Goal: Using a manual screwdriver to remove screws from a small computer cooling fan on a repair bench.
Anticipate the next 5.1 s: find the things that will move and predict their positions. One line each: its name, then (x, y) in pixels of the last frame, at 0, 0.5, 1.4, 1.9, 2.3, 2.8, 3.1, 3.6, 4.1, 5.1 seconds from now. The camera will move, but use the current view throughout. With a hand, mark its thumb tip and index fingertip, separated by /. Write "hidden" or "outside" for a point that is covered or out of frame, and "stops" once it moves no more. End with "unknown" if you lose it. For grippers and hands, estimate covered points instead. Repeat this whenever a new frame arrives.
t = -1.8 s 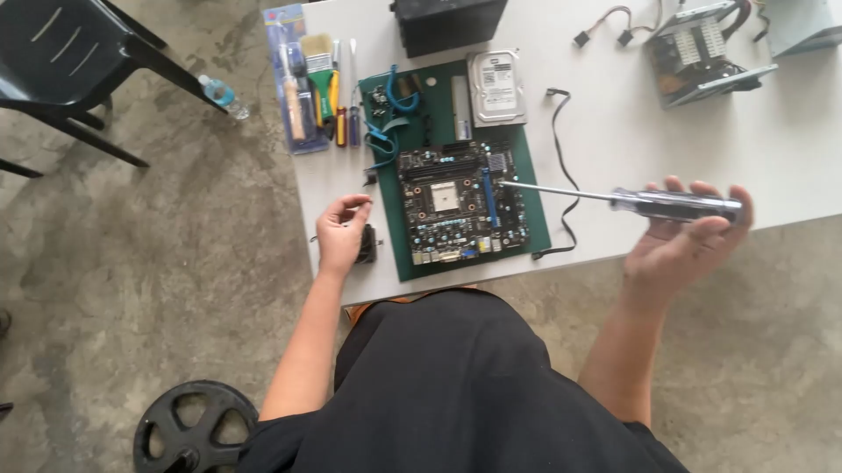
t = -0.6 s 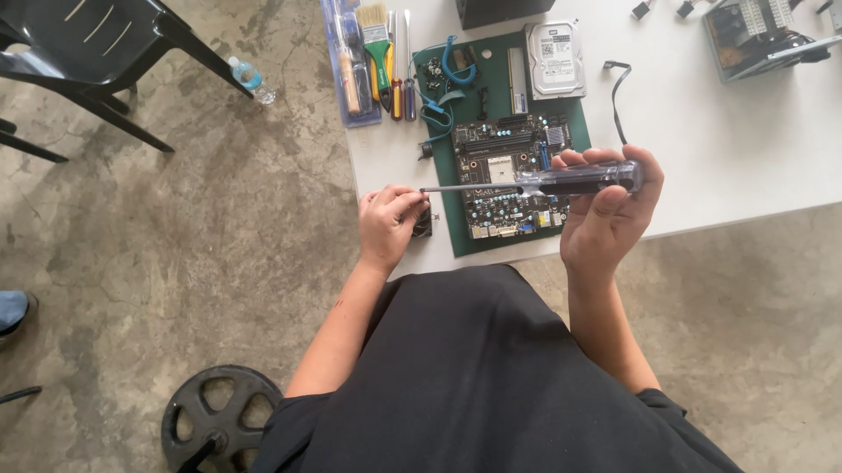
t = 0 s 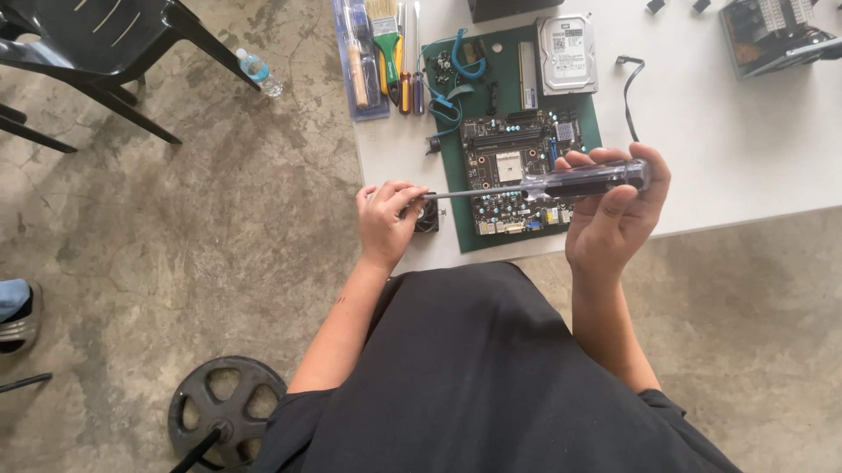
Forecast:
clear-handled screwdriver: (546, 185) (548, 186) (542, 199) (538, 172) (494, 157) (483, 162) (474, 164) (450, 166) (461, 163) (459, 171)
left hand: (426, 197)/(426, 191) (421, 196)/(422, 190) (429, 197)/(430, 191) (443, 194)/(442, 187) (432, 196)/(437, 195) (436, 196)/(439, 197) (437, 205)/(437, 189) (435, 238)/(431, 193) stops
right hand: (630, 195)/(636, 148) (634, 190)/(641, 152) (610, 235)/(612, 175) (564, 172)/(596, 136) (490, 162)/(511, 126) (474, 168)/(490, 136) (455, 174)/(478, 139) (448, 174)/(439, 144) (442, 183)/(447, 128) (429, 178)/(475, 162)

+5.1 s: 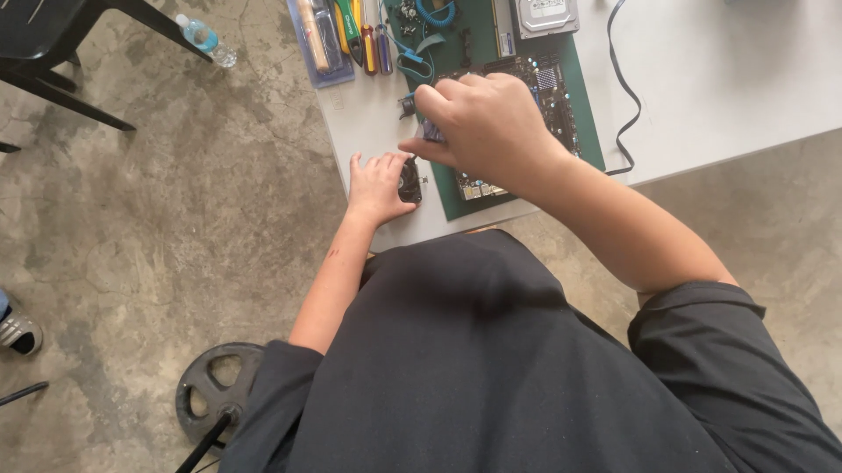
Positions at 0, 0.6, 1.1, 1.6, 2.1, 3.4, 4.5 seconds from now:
clear-handled screwdriver: (432, 131) (419, 144) (422, 125) (428, 140) (419, 143) (400, 117) (416, 135)
right hand: (400, 143)/(449, 120) (470, 138)/(412, 137) (404, 131)/(439, 104) (441, 151)/(411, 123) (420, 147)/(432, 128) (391, 135)/(412, 101) (463, 135)/(441, 129)

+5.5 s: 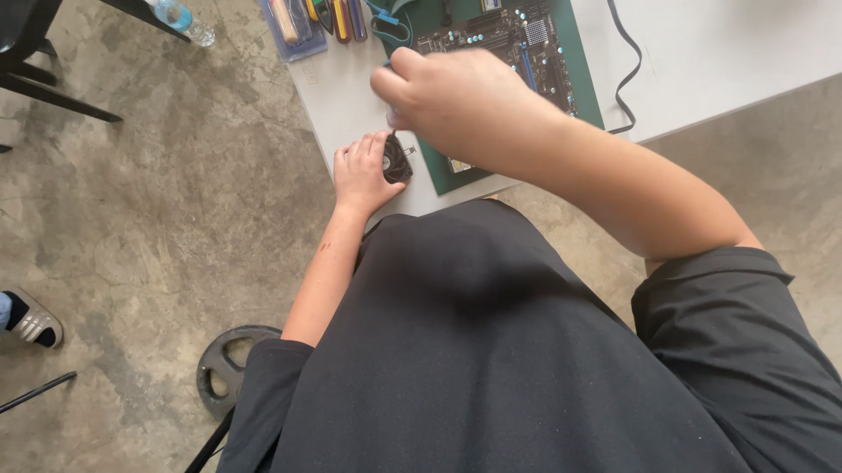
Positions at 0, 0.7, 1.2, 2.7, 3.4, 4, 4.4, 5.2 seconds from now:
clear-handled screwdriver: (392, 116) (383, 118) (373, 115) (388, 98) (384, 125) (375, 102) (382, 119) (368, 120)
right hand: (393, 117)/(416, 100) (371, 153)/(370, 86) (381, 154)/(354, 87) (362, 122)/(401, 85) (388, 143)/(365, 92) (366, 113)/(391, 90) (403, 117)/(383, 104) (365, 141)/(346, 107)

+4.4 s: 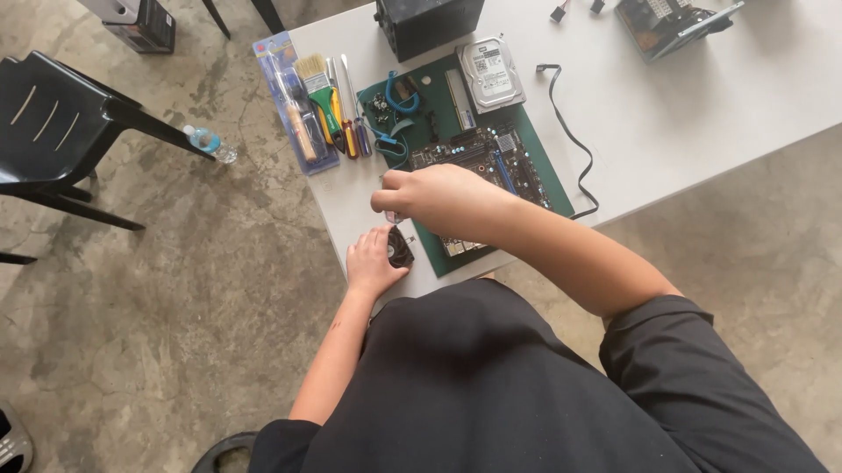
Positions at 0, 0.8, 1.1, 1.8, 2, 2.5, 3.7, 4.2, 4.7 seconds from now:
clear-handled screwdriver: (393, 215) (383, 217) (385, 199) (384, 190) (402, 209) (382, 211) (672, 190) (741, 251) (705, 234)
left hand: (406, 271)/(389, 227) (410, 266)/(387, 237) (407, 270)/(388, 234) (405, 271)/(388, 230) (406, 270)/(388, 236) (408, 263)/(384, 231) (401, 206)/(385, 181) (368, 119)/(364, 119) (386, 119)/(376, 119)
right hand: (410, 214)/(394, 205) (380, 233)/(365, 208) (355, 210)/(367, 210) (352, 191)/(364, 198) (373, 200)/(382, 211) (350, 227)/(363, 223) (748, 184)/(742, 189) (803, 266)/(792, 268) (763, 242)/(755, 247)

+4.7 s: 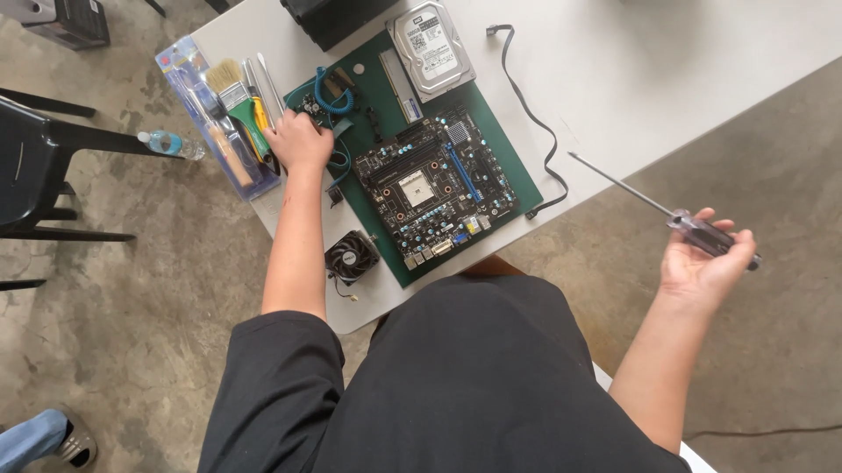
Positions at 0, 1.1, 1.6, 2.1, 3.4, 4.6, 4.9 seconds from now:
clear-handled screwdriver: (682, 221) (468, 237) (486, 235) (468, 246) (384, 283) (368, 287) (348, 305)
small dark screw: hidden (343, 251) (322, 245) (317, 264) hidden hidden hidden
left hand: (319, 128)/(309, 129) (344, 245)/(337, 245) (323, 248)/(320, 242) (320, 264)/(318, 260) (375, 262)/(378, 260) (374, 266)/(371, 266) (365, 278)/(362, 260)
right hand: (745, 230)/(736, 234) (521, 210)/(511, 216) (560, 216)/(544, 219) (539, 221)/(524, 222) (372, 273)/(385, 266) (334, 305)/(344, 286) (342, 321)/(327, 293)

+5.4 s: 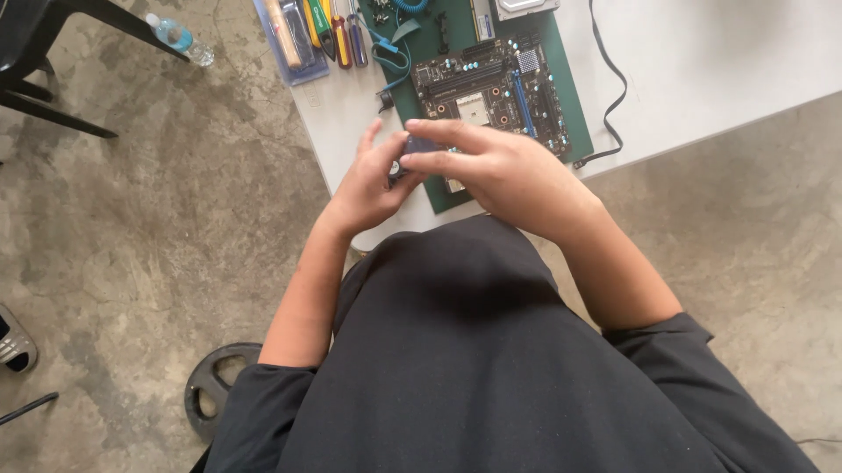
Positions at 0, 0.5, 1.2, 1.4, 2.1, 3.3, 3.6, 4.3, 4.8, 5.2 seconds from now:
clear-handled screwdriver: (418, 147) (424, 172) (437, 166) (435, 167) (444, 154) (431, 180) (427, 179) (429, 177) (430, 175) (453, 176)
left hand: (427, 172)/(417, 151) (449, 192)/(434, 148) (400, 192)/(399, 147) (400, 192)/(400, 146) (401, 194)/(400, 147) (402, 196)/(388, 143) stops
right hand: (450, 165)/(406, 162) (415, 182)/(417, 158) (410, 161)/(460, 160) (411, 188)/(433, 145) (424, 214)/(424, 142) (429, 191)/(429, 180) (421, 181)/(420, 169) (491, 186)/(476, 194) (429, 184)/(464, 179) (457, 183)/(491, 166)

